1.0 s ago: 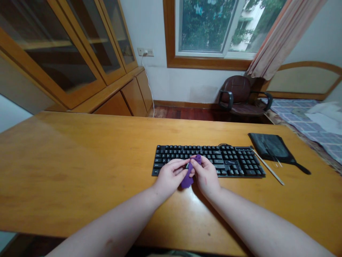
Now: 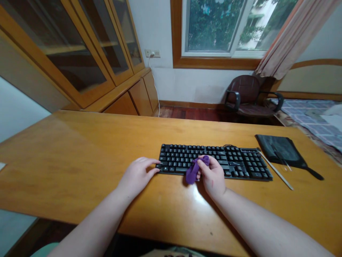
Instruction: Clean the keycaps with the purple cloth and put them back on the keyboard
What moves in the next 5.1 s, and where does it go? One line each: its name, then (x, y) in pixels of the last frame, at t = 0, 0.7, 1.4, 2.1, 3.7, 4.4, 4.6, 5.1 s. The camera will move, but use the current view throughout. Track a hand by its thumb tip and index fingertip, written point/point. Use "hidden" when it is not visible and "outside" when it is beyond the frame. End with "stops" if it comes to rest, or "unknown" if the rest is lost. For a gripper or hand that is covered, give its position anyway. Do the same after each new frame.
purple cloth: (194, 170) (193, 171) (193, 171) (193, 171) (304, 188) stops
grey and yellow towel: (281, 151) (281, 151) (281, 151) (281, 151) (279, 149) outside (323, 143) (208, 155)
left hand: (158, 168)/(160, 163) (159, 170)/(161, 167) (160, 169)/(161, 167) (161, 177)/(165, 172) (161, 161)/(161, 153) (162, 162)/(160, 151) (168, 168)/(163, 149) (169, 167)/(164, 151)
right hand: (199, 161)/(200, 159) (198, 162)/(199, 160) (197, 162)/(198, 160) (197, 162)/(197, 160) (297, 150)/(298, 151) outside (303, 140)/(327, 109) (183, 156)/(182, 143)

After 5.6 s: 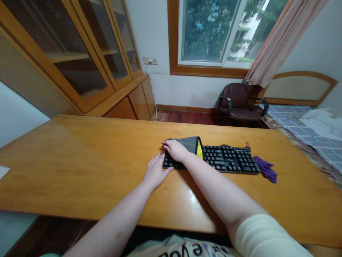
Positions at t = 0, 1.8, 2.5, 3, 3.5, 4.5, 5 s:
grey and yellow towel: (187, 146) (246, 151) (230, 162) (235, 173) (218, 169) (240, 178) (255, 175)
right hand: (165, 146)/(163, 144) (243, 152)/(241, 151) (230, 165)/(226, 162) (233, 175)/(232, 170) (213, 174)/(213, 173) (240, 180)/(239, 176) (252, 168)/(255, 164)

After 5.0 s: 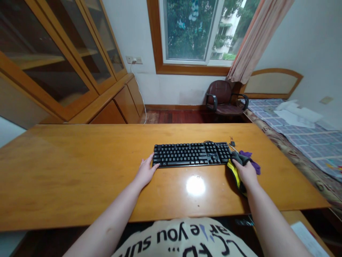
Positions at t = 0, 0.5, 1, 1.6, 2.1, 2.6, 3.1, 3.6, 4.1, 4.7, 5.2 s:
grey and yellow towel: (236, 164) (217, 151) (214, 141) (185, 174) (188, 170) (187, 152) (189, 176) (189, 172) (188, 174) (187, 176) (187, 177)
black keyboard: (192, 154) (181, 143) (183, 134) stops
left hand: (157, 163)/(154, 153) (150, 150)/(147, 141) (154, 140)/(152, 133) (188, 164)/(191, 154) (167, 163)/(162, 161) (150, 150)/(151, 150) (161, 183)/(160, 186) (165, 161)/(165, 160) (185, 166)/(188, 154) (171, 166)/(168, 166) (168, 172)/(170, 165)
right hand: (233, 159)/(236, 155) (215, 149)/(217, 149) (212, 139)/(214, 140) (186, 167)/(186, 168) (208, 163)/(209, 164) (226, 157)/(222, 155) (218, 179)/(219, 183) (213, 160)/(211, 161) (212, 159)/(210, 160) (210, 160)/(210, 161) (209, 161)/(209, 162)

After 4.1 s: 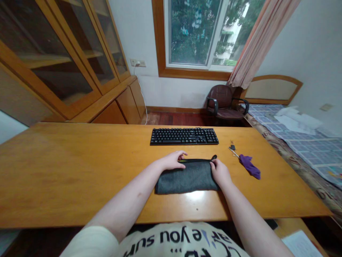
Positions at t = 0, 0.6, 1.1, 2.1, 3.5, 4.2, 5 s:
grey and yellow towel: (188, 176) (186, 178) (186, 179) (187, 178) (190, 174) (192, 182) (199, 183)
left hand: (184, 168)/(188, 156) (171, 168)/(167, 167) (167, 173)/(169, 167) (171, 168)/(172, 159) (175, 194)/(176, 186) (179, 178)/(182, 175) (187, 169)/(189, 162)
right hand: (211, 162)/(210, 163) (210, 163)/(209, 164) (209, 164)/(208, 165) (206, 165)/(207, 158) (183, 191)/(179, 187) (198, 185)/(196, 180) (214, 173)/(214, 182)

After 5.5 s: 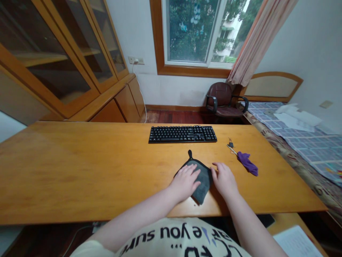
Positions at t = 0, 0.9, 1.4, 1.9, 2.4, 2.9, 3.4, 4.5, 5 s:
purple cloth: (247, 163) (247, 163) (247, 163) (247, 163) (247, 163) (243, 157) (246, 162) (180, 162) (182, 172)
grey and yellow towel: (199, 181) (190, 182) (188, 182) (176, 135) (163, 133) stops
left hand: (199, 184)/(200, 171) (179, 173)/(174, 168) (183, 175)/(184, 170) (170, 128)/(173, 124) (158, 126)/(156, 124) (151, 128)/(149, 124) (174, 161)/(177, 160) (170, 158)/(172, 153) (170, 179)/(175, 168)
right hand: (212, 168)/(212, 166) (205, 177)/(209, 180) (198, 180)/(203, 184) (205, 172)/(204, 176) (204, 173)/(204, 177) (235, 164)/(241, 161) (251, 158)/(252, 158) (199, 162)/(198, 162) (193, 173)/(191, 167)

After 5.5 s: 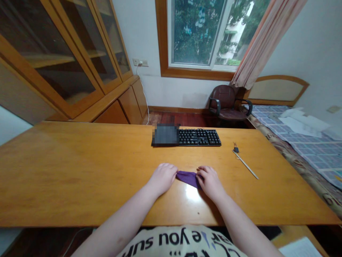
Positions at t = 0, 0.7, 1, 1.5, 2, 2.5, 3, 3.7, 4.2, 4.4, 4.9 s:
purple cloth: (188, 178) (187, 178) (190, 176) (194, 180) (190, 172) (191, 149) (188, 182) (190, 176) (191, 175) stops
left hand: (176, 173)/(177, 175) (181, 178)/(186, 175) (181, 172)/(184, 174) (193, 178)/(192, 171) (188, 171)/(184, 159) (175, 154)/(180, 143) (180, 210)/(188, 191) (182, 175)/(185, 172) (183, 170)/(186, 166) (185, 187)/(183, 180) (182, 177)/(184, 177)
right hand: (198, 175)/(196, 176) (194, 179)/(193, 177) (197, 178)/(196, 179) (192, 175)/(194, 174) (198, 167)/(199, 167) (206, 154)/(205, 153) (196, 191)/(195, 193) (194, 166)/(193, 168) (196, 165)/(194, 164) stops

